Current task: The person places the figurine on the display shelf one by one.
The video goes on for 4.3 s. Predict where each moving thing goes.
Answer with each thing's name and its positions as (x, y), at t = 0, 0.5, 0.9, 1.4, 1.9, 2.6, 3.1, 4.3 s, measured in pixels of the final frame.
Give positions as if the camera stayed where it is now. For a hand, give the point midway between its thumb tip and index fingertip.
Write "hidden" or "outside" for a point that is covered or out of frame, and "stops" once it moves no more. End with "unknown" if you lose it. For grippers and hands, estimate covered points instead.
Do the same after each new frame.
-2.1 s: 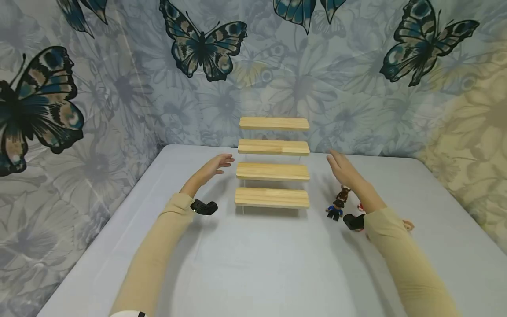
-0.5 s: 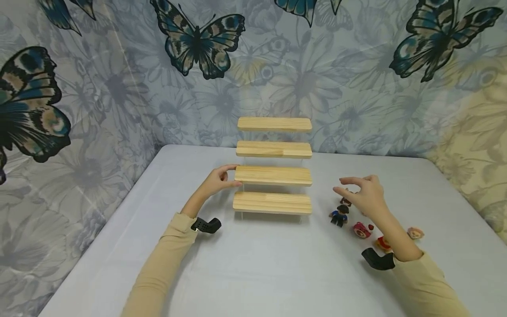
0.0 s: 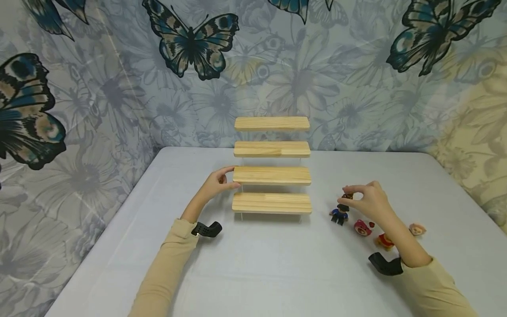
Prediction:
toy figure with blue shirt and black hair: (340, 214) (340, 214) (339, 213) (338, 213) (338, 214) (338, 194) (335, 180) (321, 146)
right hand: (348, 195) (350, 206) (348, 207) (346, 207) (346, 206) (348, 188) (349, 172) (331, 136)

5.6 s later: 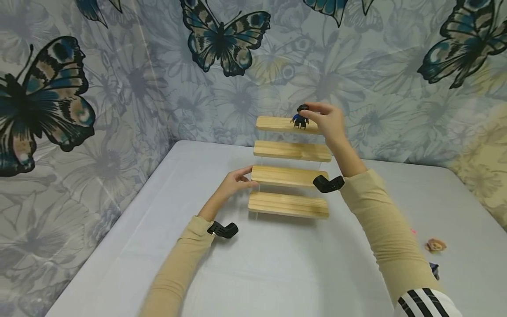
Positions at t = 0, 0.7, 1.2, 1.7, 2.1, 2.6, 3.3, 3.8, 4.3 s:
toy figure with blue shirt and black hair: (301, 117) (276, 110) (269, 114) stops
right hand: (312, 107) (283, 99) (276, 103) (275, 104) (275, 104) (283, 101) (300, 113) (317, 122) (342, 142)

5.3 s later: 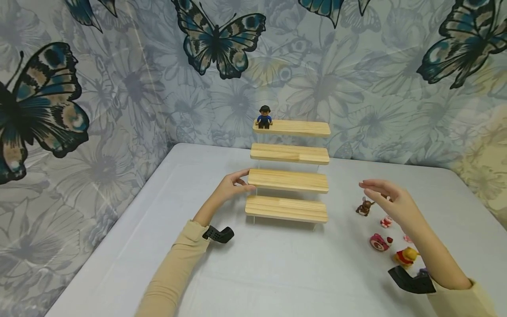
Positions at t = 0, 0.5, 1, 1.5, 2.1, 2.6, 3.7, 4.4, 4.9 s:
pink bear cake-roll figurine: (379, 242) (379, 242) (379, 242) (378, 243) (378, 241) (377, 227) (364, 188) (358, 167) (346, 154)
right hand: (372, 187) (383, 209) (388, 231) (388, 240) (387, 240) (388, 223) (375, 185) (369, 163) (359, 152)

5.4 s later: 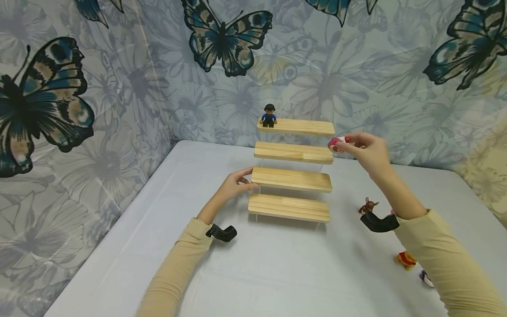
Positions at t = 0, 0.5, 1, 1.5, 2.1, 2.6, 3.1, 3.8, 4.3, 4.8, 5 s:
pink bear cake-roll figurine: (337, 144) (321, 136) (311, 124) (303, 119) (295, 119) (290, 119) stops
right hand: (349, 142) (333, 131) (321, 121) (312, 115) (304, 113) (298, 112) (297, 112) (301, 110) (323, 114) (335, 123) (341, 127)

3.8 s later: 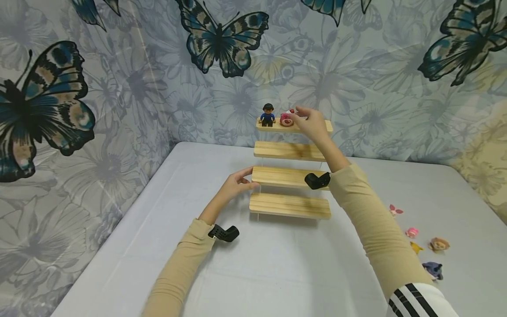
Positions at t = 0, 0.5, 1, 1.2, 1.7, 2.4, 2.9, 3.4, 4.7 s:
right hand: (299, 109) (320, 112) (333, 121) (339, 125) (353, 143) (369, 170) (379, 186) (391, 201) (418, 246)

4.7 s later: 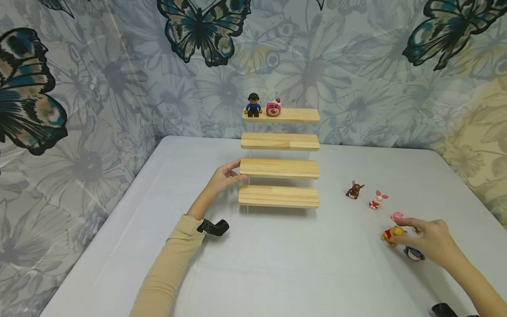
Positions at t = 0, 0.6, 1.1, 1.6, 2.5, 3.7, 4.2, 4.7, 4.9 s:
Winnie the Pooh figurine: (393, 235) (392, 235) (393, 231) (393, 223) (384, 191) (356, 151) (341, 135) (318, 117) (313, 112)
right hand: (402, 230) (402, 235) (405, 229) (405, 218) (397, 186) (367, 144) (352, 128) (328, 112) (323, 106)

